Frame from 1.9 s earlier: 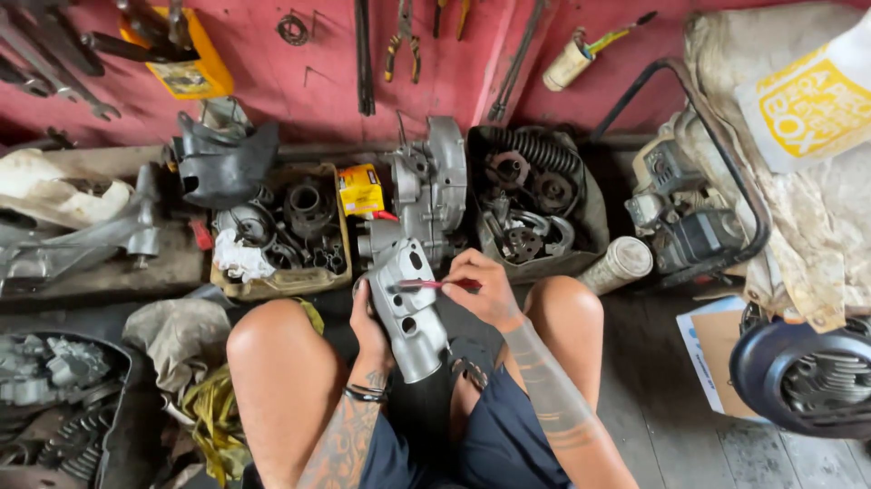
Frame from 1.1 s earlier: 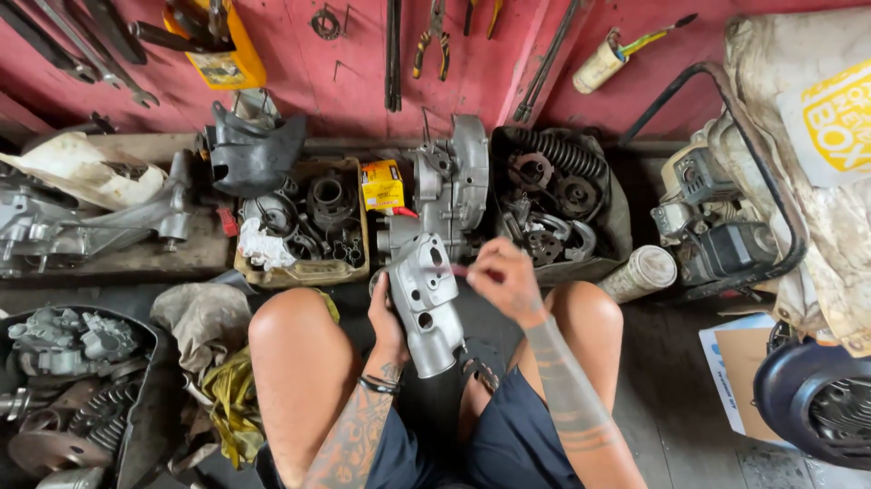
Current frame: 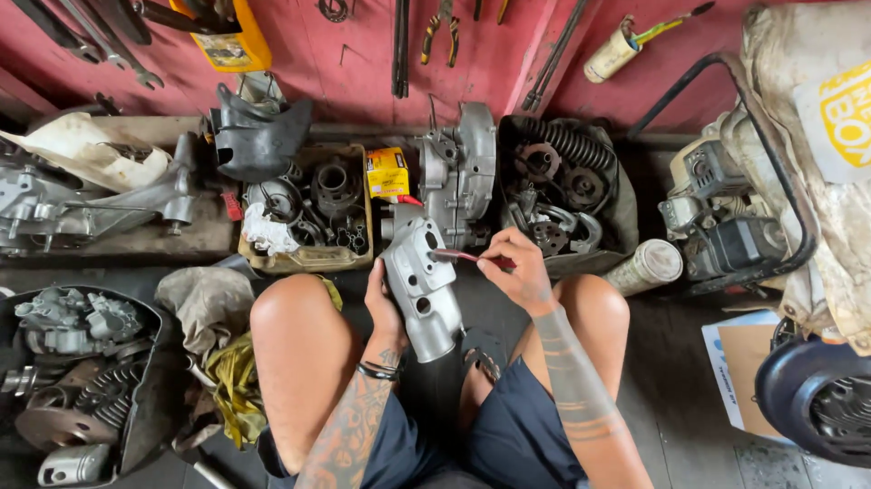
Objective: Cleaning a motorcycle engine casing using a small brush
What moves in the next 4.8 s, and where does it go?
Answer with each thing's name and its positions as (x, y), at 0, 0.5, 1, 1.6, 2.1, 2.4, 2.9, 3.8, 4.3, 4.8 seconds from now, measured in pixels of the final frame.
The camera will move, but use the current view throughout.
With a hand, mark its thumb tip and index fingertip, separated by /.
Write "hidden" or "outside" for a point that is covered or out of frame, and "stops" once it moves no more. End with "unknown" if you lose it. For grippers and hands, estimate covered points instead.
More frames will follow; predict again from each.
small red-handled brush: (468, 257) (459, 272) (461, 275) (459, 259) (459, 265) (459, 262) (478, 246) (467, 267) (472, 261) (477, 243)
right hand: (475, 272)/(480, 273) (473, 275)/(476, 274) (473, 269)/(477, 269) (473, 262)/(473, 262) (475, 259)/(475, 258) (475, 258)/(474, 257) (485, 254)/(485, 253) (478, 264)/(479, 263) (480, 268)/(482, 269) (482, 260)/(484, 262)

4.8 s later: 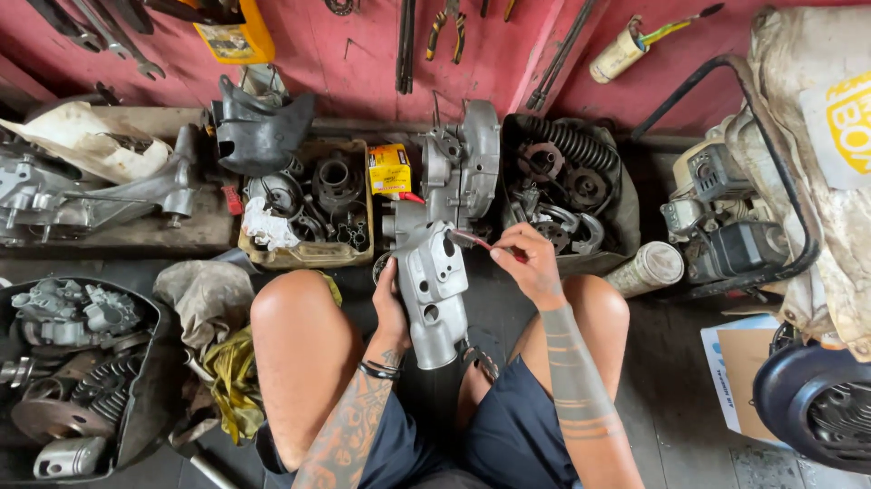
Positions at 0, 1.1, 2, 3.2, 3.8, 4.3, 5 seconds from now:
small red-handled brush: (482, 243) (478, 251) (480, 249) (477, 248) (478, 251) (468, 271) (476, 249)

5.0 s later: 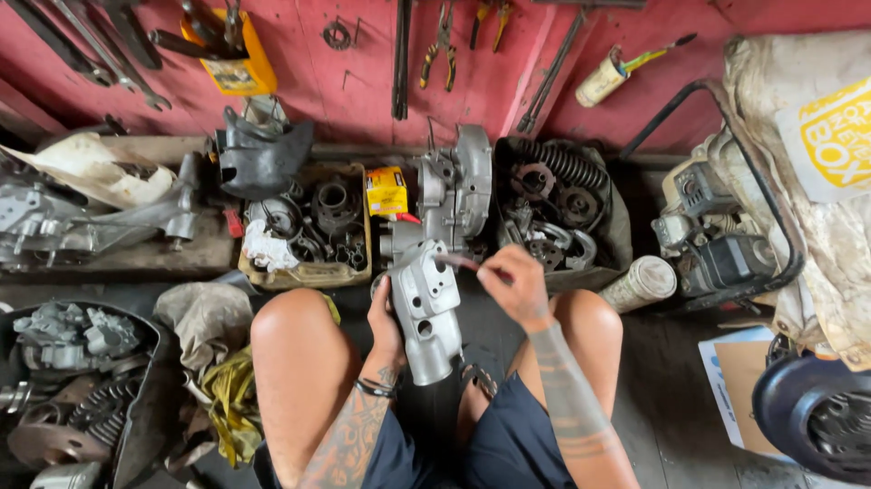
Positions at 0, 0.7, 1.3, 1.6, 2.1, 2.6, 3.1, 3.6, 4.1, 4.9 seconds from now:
small red-handled brush: (471, 265) (463, 276) (464, 283) (463, 283) (473, 267) (473, 271) (463, 284) (456, 293) (464, 279) (466, 272)

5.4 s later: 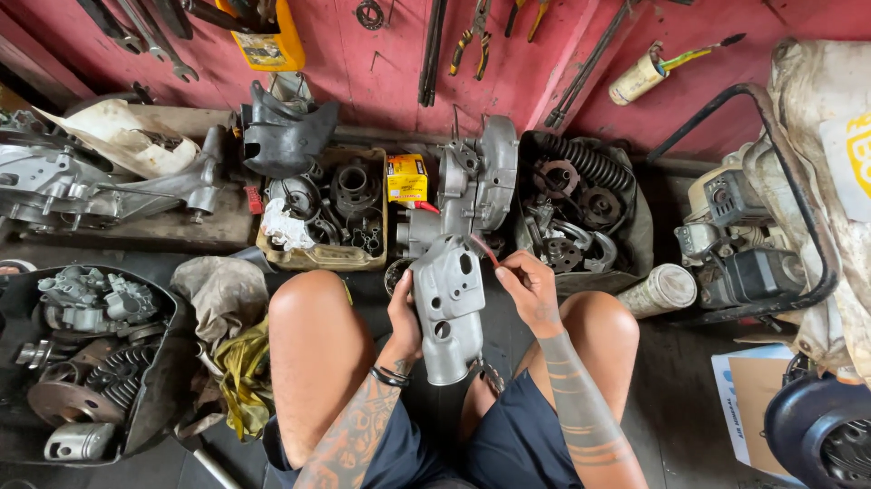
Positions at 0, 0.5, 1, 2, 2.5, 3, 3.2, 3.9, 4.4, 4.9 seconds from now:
silver metal engine casing: (446, 308) (440, 298) (435, 295) (432, 288) (432, 292) (436, 299) (441, 302) (435, 292) (436, 298) (446, 303)
small red-handled brush: (490, 254) (489, 263) (487, 268) (480, 273) (479, 280) (493, 263) (496, 258) (483, 282) (493, 268) (505, 258)
left hand: (401, 265)/(436, 272) (416, 272)/(433, 280) (417, 272)/(429, 280) (389, 253)/(411, 251) (381, 251)/(407, 253) (385, 257)/(411, 256) (405, 259)/(428, 255) (411, 266)/(425, 265) (387, 257)/(414, 255) (423, 278)/(438, 271)
right hand: (498, 270)/(497, 277) (498, 271)/(499, 278) (496, 278)/(497, 282) (490, 279)/(489, 279) (491, 284)/(493, 281) (499, 274)/(500, 273) (503, 268)/(503, 271) (493, 288)/(494, 287) (500, 273)/(500, 268) (510, 264)/(508, 261)

